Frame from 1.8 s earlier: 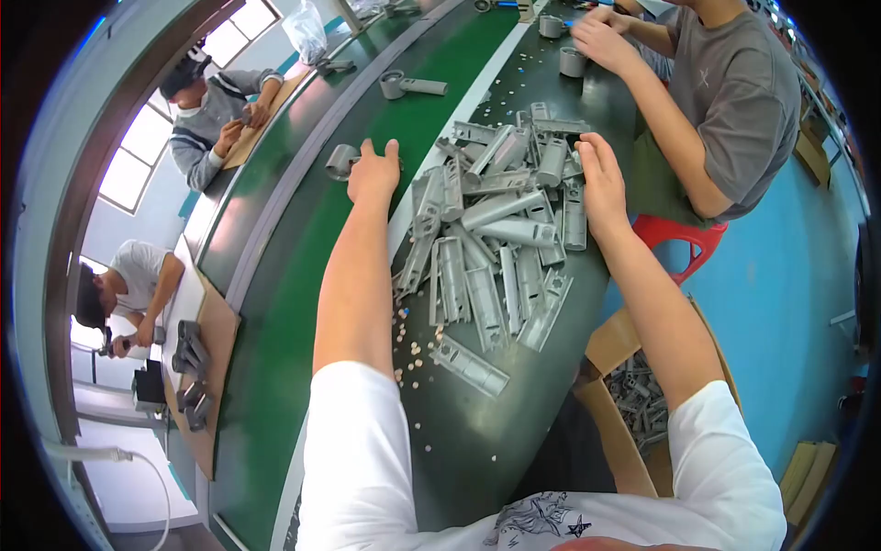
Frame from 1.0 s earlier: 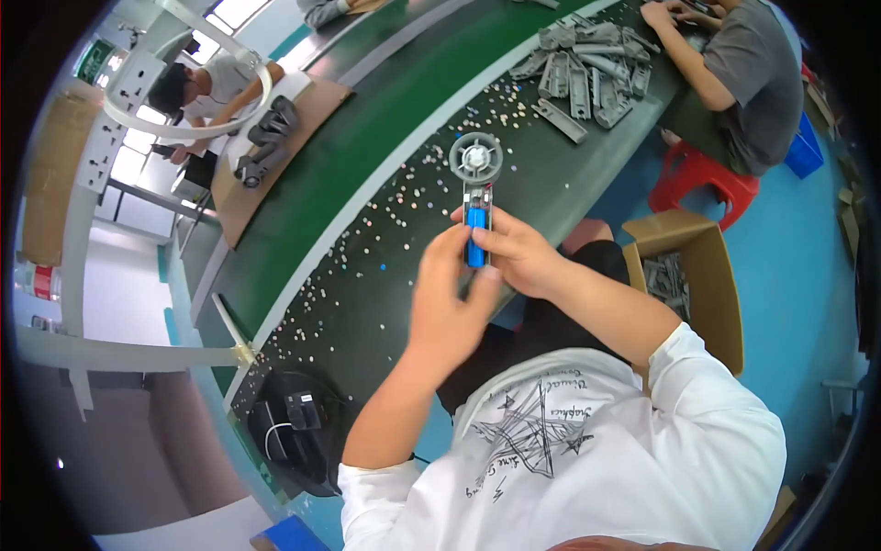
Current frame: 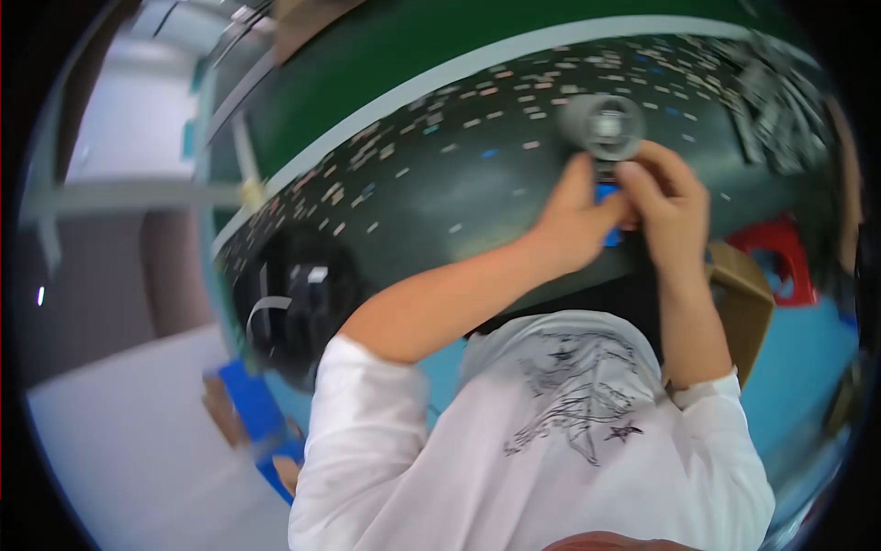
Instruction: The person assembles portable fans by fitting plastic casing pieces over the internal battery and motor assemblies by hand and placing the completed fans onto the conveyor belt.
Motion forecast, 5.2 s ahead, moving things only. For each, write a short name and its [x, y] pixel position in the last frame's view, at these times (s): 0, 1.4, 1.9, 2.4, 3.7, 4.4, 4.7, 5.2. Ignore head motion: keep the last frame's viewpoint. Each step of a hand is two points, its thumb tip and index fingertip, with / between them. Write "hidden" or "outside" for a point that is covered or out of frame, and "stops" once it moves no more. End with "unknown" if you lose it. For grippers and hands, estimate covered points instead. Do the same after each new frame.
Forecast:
gray portable fan body with blue battery: [607, 165] [660, 129] [653, 153] [649, 148] [642, 144] [644, 145] [638, 147] [637, 142]
gray plastic handle cover: [745, 132] [745, 132] [745, 132] [745, 132] [745, 132] [745, 132] [745, 132] [708, 163]
left hand: [628, 194]/[619, 161] [646, 132]/[665, 147] [628, 142]/[649, 161] [626, 138]/[653, 156] [618, 134]/[655, 141] [624, 134]/[659, 153] [619, 130]/[655, 148] [622, 126]/[656, 135]
right hand: [623, 168]/[622, 152] [675, 150]/[670, 134] [666, 157]/[671, 152] [668, 176]/[665, 145] [658, 205]/[660, 165] [657, 181]/[660, 140] [683, 168]/[691, 133] [719, 178]/[719, 157]

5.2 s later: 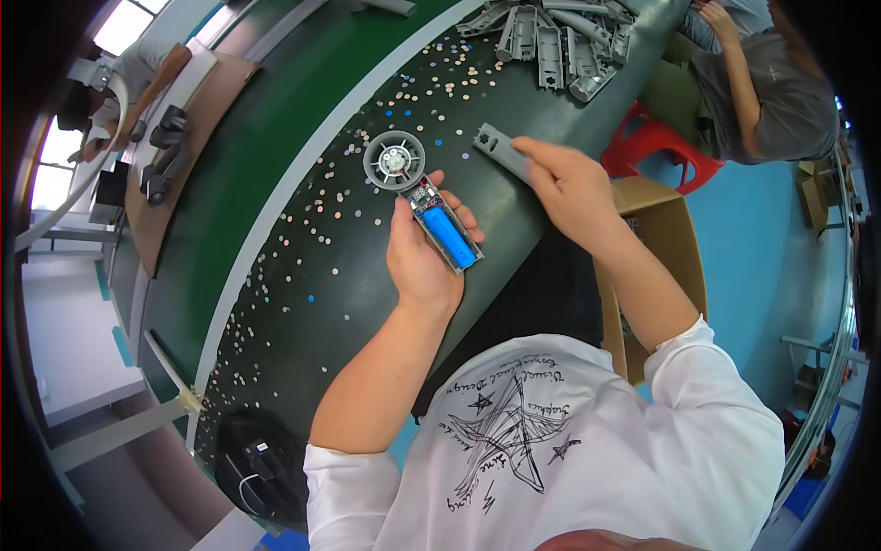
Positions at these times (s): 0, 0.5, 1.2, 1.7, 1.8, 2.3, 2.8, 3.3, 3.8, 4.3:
gray portable fan body with blue battery: [421, 198] [414, 204] [425, 195] [433, 193] [436, 192] [449, 184] [442, 197] [432, 241] [430, 247] [452, 232]
gray plastic handle cover: [511, 156] [504, 165] [475, 191] [481, 193] [482, 193] [481, 197] [490, 222] [535, 254] [534, 267] [523, 257]
left hand: [396, 198]/[439, 175] [443, 196]/[442, 187] [440, 194]/[444, 171] [453, 198]/[446, 169] [457, 199]/[448, 169] [470, 204]/[469, 169] [467, 202]/[472, 168] [523, 254]/[406, 174] [522, 272]/[414, 176] [517, 277]/[418, 155]
right hand: [529, 161]/[520, 140] [514, 182]/[508, 151] [503, 214]/[485, 179] [506, 210]/[489, 180] [508, 211]/[490, 181] [507, 218]/[492, 184] [509, 251]/[499, 206] [549, 280]/[549, 229] [551, 280]/[527, 252] [546, 259]/[509, 219]

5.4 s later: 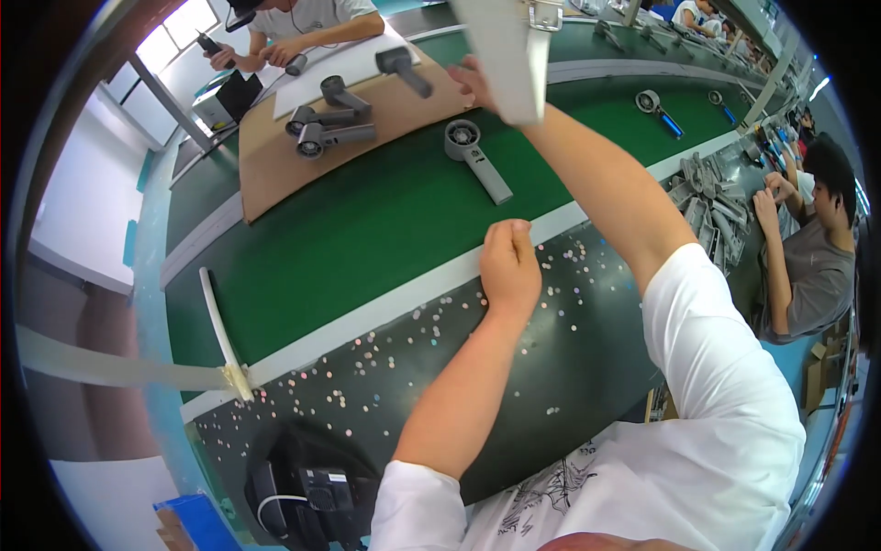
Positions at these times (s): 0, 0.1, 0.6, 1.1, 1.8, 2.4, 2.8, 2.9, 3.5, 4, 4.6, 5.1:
gray portable fan body with blue battery: [402, 69] [370, 87] [370, 87] hidden hidden hidden hidden hidden hidden hidden hidden hidden
assembled gray portable fan: [475, 157] [475, 157] [498, 73] hidden hidden hidden hidden hidden hidden hidden hidden hidden
gray portable fan body with blue battery: [658, 113] [658, 113] [658, 113] [651, 135] [765, 394] [689, 427] [651, 429] [646, 430] [626, 426] [624, 427] stops
gray plastic handle cover: hidden hidden hidden hidden hidden [612, 363] [637, 333] stops
left hand: [516, 222]/[522, 228] [507, 228]/[514, 235] [511, 238]/[518, 247] [513, 234]/[517, 236] [603, 361]/[618, 341] [591, 409]/[594, 383] [603, 423]/[585, 385] [604, 430]/[587, 389] [610, 442]/[596, 404] [615, 443]/[602, 413] [615, 448]/[603, 416] [595, 445]/[605, 411]
right hand: [456, 81]/[464, 71] [454, 137]/[474, 107] [486, 87]/[483, 76] [573, 135]/[568, 141] [672, 240]/[685, 216] [630, 346]/[635, 332] [624, 400]/[622, 389] [609, 407]/[604, 404] [598, 418]/[601, 409] [602, 425]/[605, 416] [609, 430]/[607, 424] [611, 426]/[607, 420]

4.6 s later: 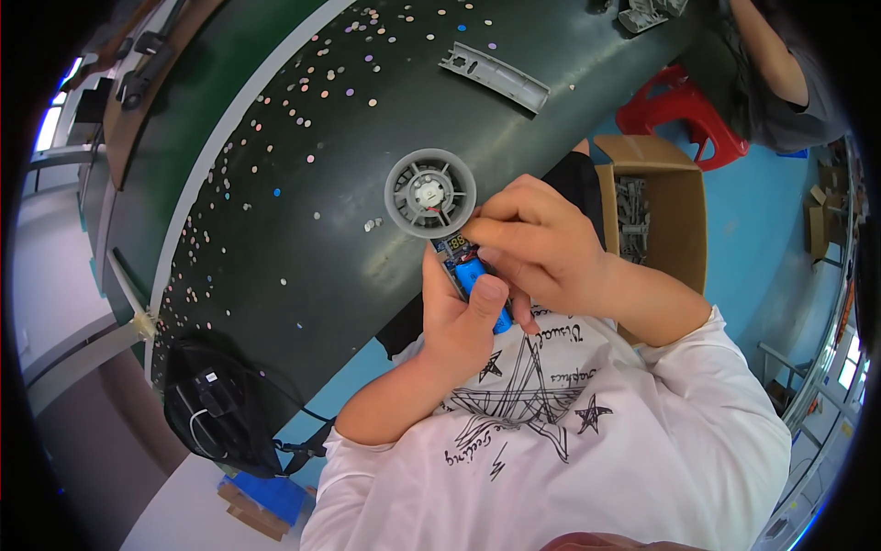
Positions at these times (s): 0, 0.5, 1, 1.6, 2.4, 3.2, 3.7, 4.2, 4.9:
gray portable fan body with blue battery: [452, 240] [447, 236] [434, 227] [434, 228] [406, 217] [372, 230] [376, 235] [394, 231] [405, 243]
gray plastic handle cover: [496, 77] [496, 77] [496, 77] [496, 77] [486, 77] [474, 226] [467, 241] [454, 247] [471, 264]
left hand: [487, 278]/[481, 222] [437, 273]/[480, 214] [392, 259]/[468, 202] [421, 249]/[468, 202] [395, 241]/[449, 194] [361, 271]/[420, 186] [393, 292]/[418, 187] [422, 276]/[446, 203] [473, 276]/[369, 180]
right hand: [492, 246]/[475, 234] [493, 238]/[468, 226] [503, 286]/[481, 237] [496, 334]/[470, 248] [519, 105]/[511, 67] [514, 251]/[483, 223] [498, 278]/[472, 241] [487, 287]/[464, 249] [516, 279]/[495, 229]

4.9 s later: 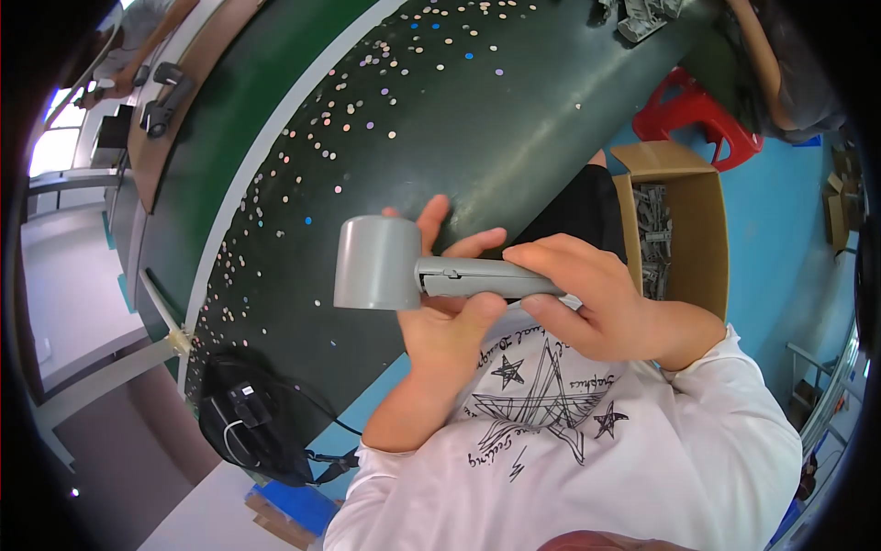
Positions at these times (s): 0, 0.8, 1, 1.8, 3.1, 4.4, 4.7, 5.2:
gray portable fan body with blue battery: [428, 273] [471, 259] [465, 259] [484, 280] [458, 256] [488, 252] [499, 233] [501, 241]
gray plastic handle cover: [491, 284] [522, 272] [521, 273] [538, 288] [511, 271] [534, 273] [542, 263] [535, 276]
left hand: [493, 295]/[396, 207] [506, 277]/[370, 230] [503, 287]/[350, 229] [527, 304]/[364, 251] [497, 273]/[355, 228] [532, 284]/[399, 198] [526, 278]/[409, 177] [543, 292]/[423, 166]
right hand: [535, 296]/[513, 250] [539, 292]/[531, 247] [538, 290]/[529, 240] [540, 315]/[540, 260] [534, 289]/[532, 241] [550, 298]/[526, 247] [565, 262]/[519, 231] [556, 270]/[510, 254]

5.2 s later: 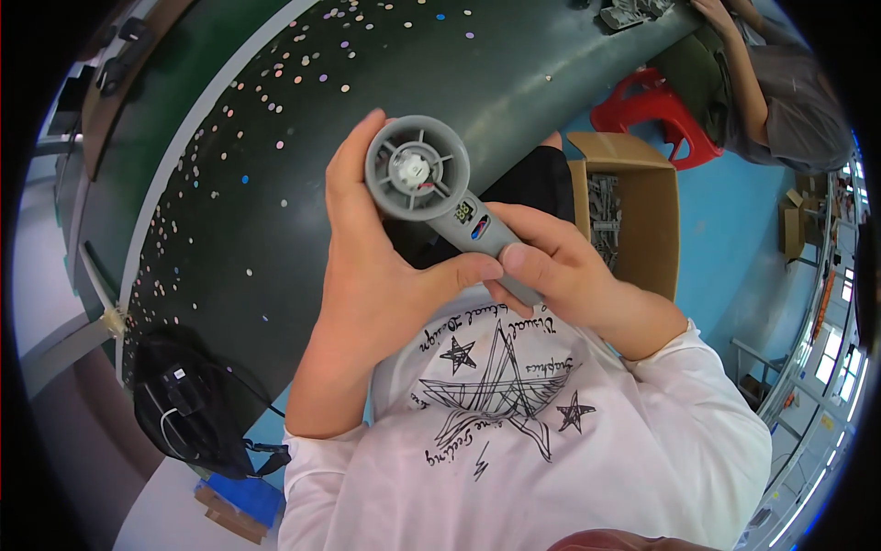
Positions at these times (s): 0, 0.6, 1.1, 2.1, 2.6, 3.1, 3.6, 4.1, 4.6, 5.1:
gray portable fan body with blue battery: [453, 205] [438, 169] outside hidden hidden hidden hidden hidden hidden hidden
gray portable fan body with blue battery: hidden outside outside [344, 77] [341, 186] [343, 203] [349, 208] [362, 215] [371, 216] [375, 219]
gray plastic handle cover: hidden hidden hidden hidden [463, 41] [483, 137] [490, 191] [466, 217] [425, 223] [424, 231]
gray plastic handle cover: hidden hidden hidden outside [458, 25] [450, 10] stops
left hand: [497, 264]/[373, 116] [502, 271]/[502, 204] [450, 28]/[447, 38] [354, 57]/[385, 59] [345, 183]/[366, 162] [305, 220]/[360, 172] [363, 251]/[368, 177] [376, 233]/[385, 181] [310, 256]/[375, 176] [337, 273]/[376, 176]
right hand: [513, 240]/[460, 223] [419, 182]/[385, 143] outside outside [477, 50]/[450, 39] [471, 121]/[451, 68] [505, 221]/[481, 162] [496, 244]/[466, 196] [449, 253]/[423, 213] [449, 259]/[422, 216]

